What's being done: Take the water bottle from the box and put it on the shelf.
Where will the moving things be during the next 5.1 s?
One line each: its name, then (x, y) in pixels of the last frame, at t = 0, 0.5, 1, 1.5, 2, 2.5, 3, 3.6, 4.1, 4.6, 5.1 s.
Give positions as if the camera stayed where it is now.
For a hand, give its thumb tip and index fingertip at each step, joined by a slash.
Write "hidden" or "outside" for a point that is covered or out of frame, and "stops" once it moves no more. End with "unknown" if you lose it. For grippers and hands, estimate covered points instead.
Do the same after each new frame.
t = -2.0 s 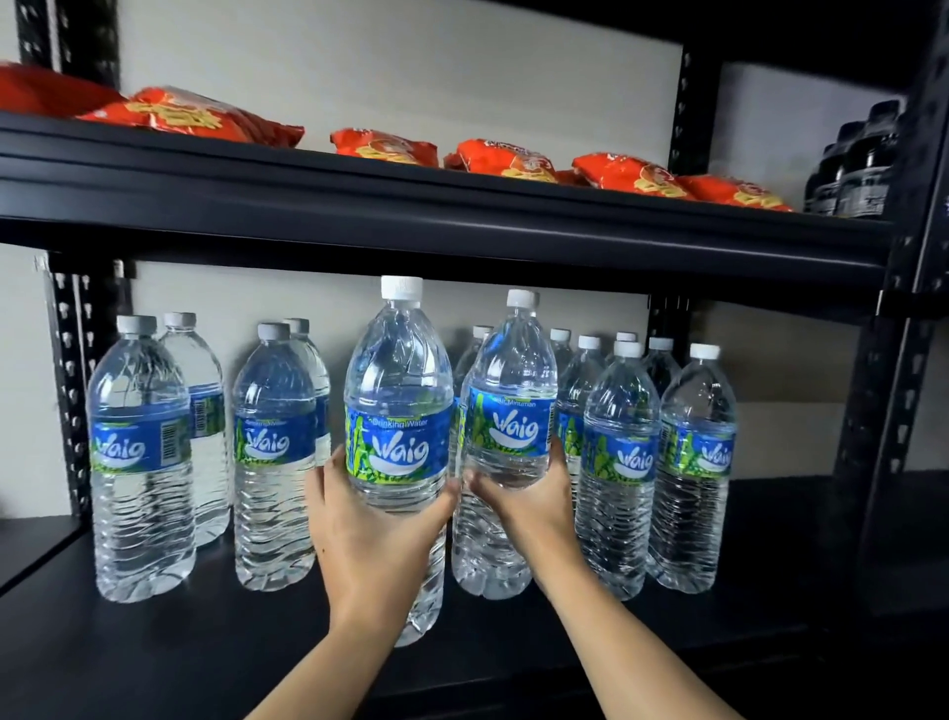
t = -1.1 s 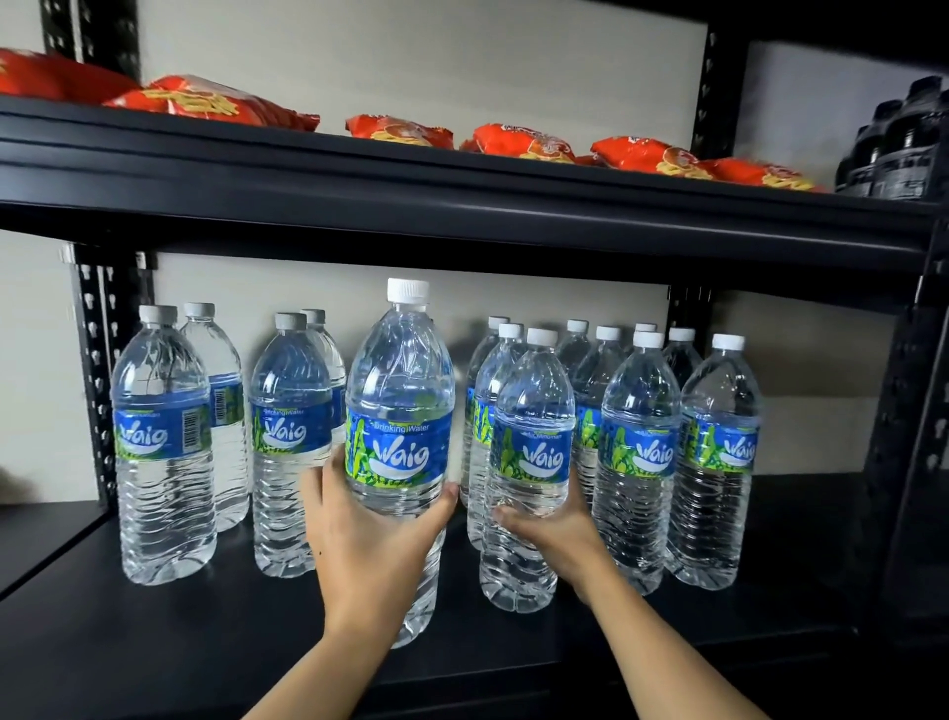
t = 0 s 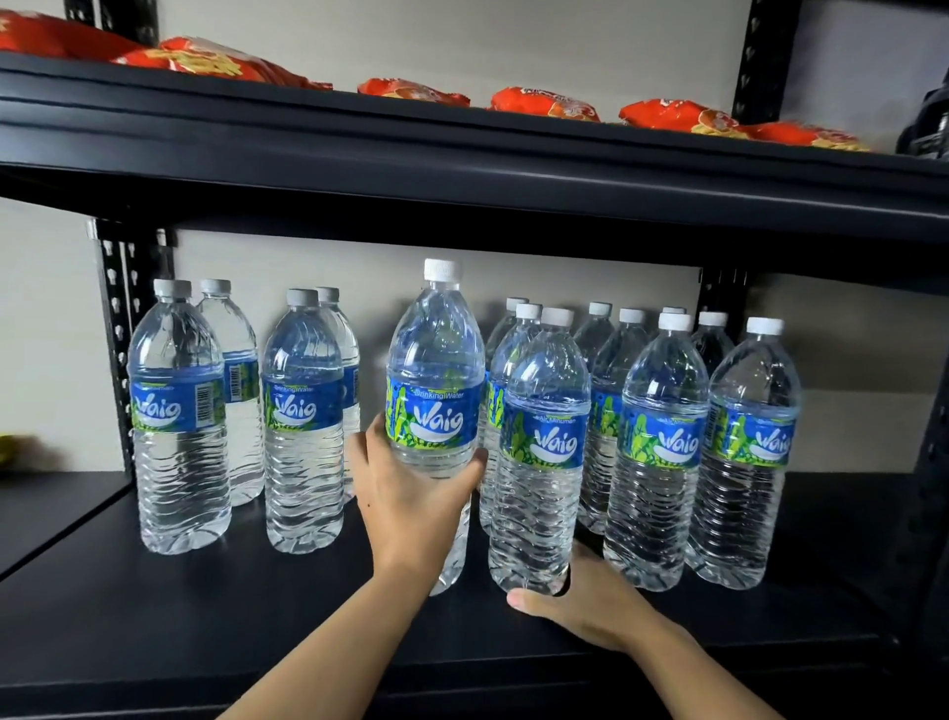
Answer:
clear water bottle with blue-green label: (434, 428) (434, 455) (433, 452) (432, 449) (421, 457) stops
left hand: (483, 451)/(403, 412) (490, 503)/(403, 440) (482, 547)/(417, 510) (475, 546)/(415, 516) (476, 597)/(371, 537) (537, 680)/(532, 681) outside outside unknown
right hand: (508, 595)/(518, 550) (508, 595)/(530, 542) (506, 593)/(529, 544) (506, 591)/(543, 535) (540, 606)/(568, 565) (629, 709)/(617, 645) outside outside unknown

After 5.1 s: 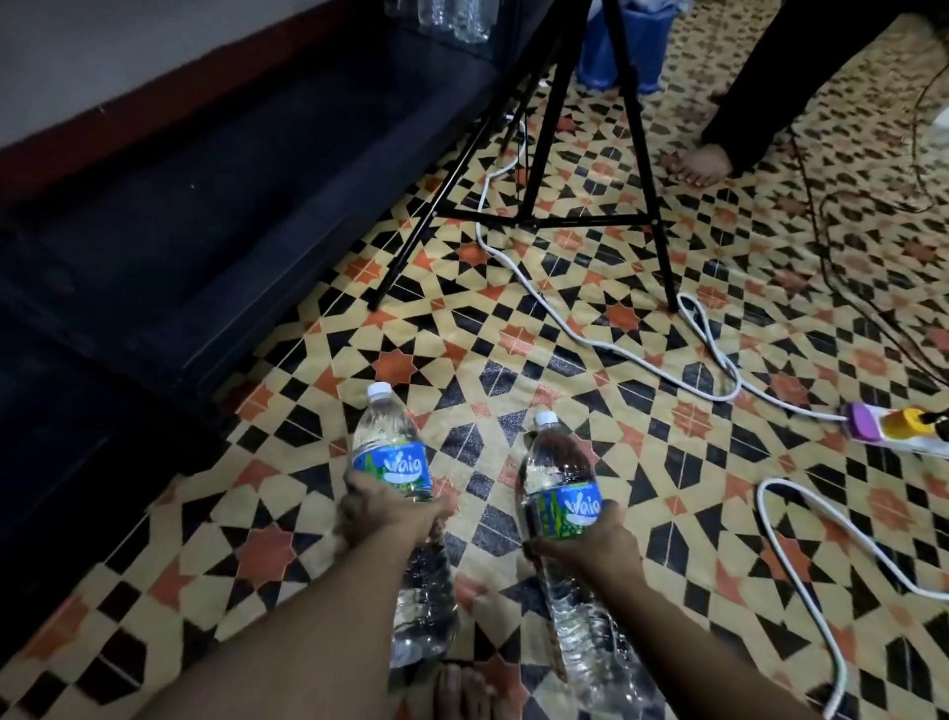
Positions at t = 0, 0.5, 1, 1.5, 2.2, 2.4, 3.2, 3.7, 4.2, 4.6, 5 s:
clear water bottle with blue-green label: (403, 520) (386, 496) hidden hidden hidden hidden hidden hidden hidden hidden hidden
clear water bottle with blue-green label: (577, 557) (582, 538) hidden hidden hidden hidden hidden hidden hidden hidden hidden
left hand: (459, 506)/(358, 479) (431, 483)/(359, 443) unknown
right hand: (530, 552)/(590, 519) (535, 524)/(596, 500) unknown

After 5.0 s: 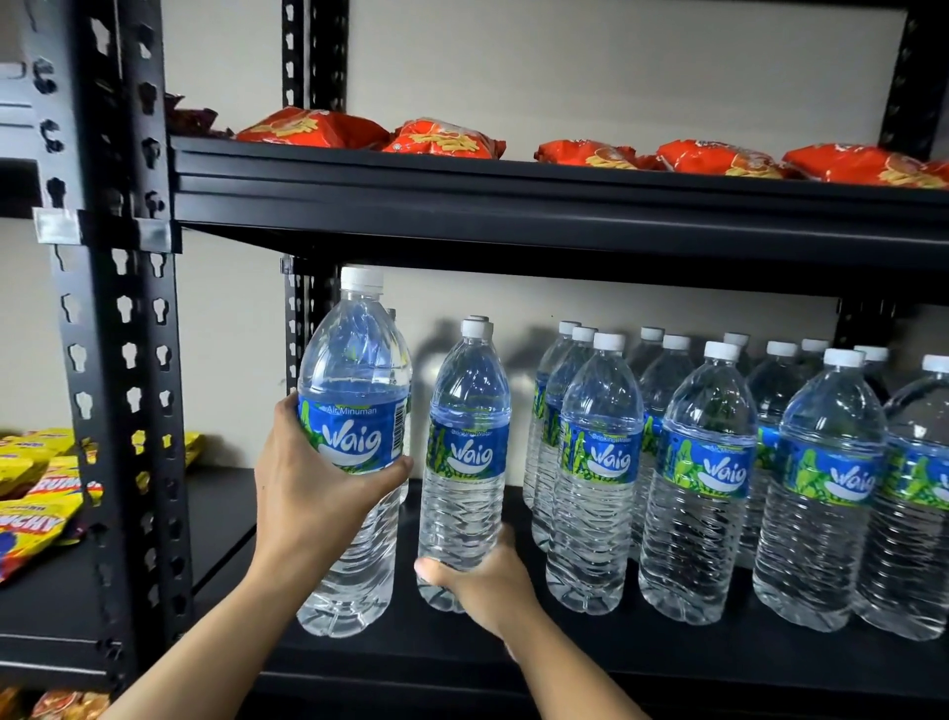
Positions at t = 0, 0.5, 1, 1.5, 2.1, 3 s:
left hand: (413, 460)/(334, 404) (391, 456)/(322, 412) (387, 501)/(336, 458) (385, 543)/(356, 514) (386, 552)/(341, 512) (388, 546)/(327, 501)
right hand: (416, 568)/(467, 534) (433, 607)/(485, 554) (435, 611)/(475, 544) (440, 608)/(473, 560) stops

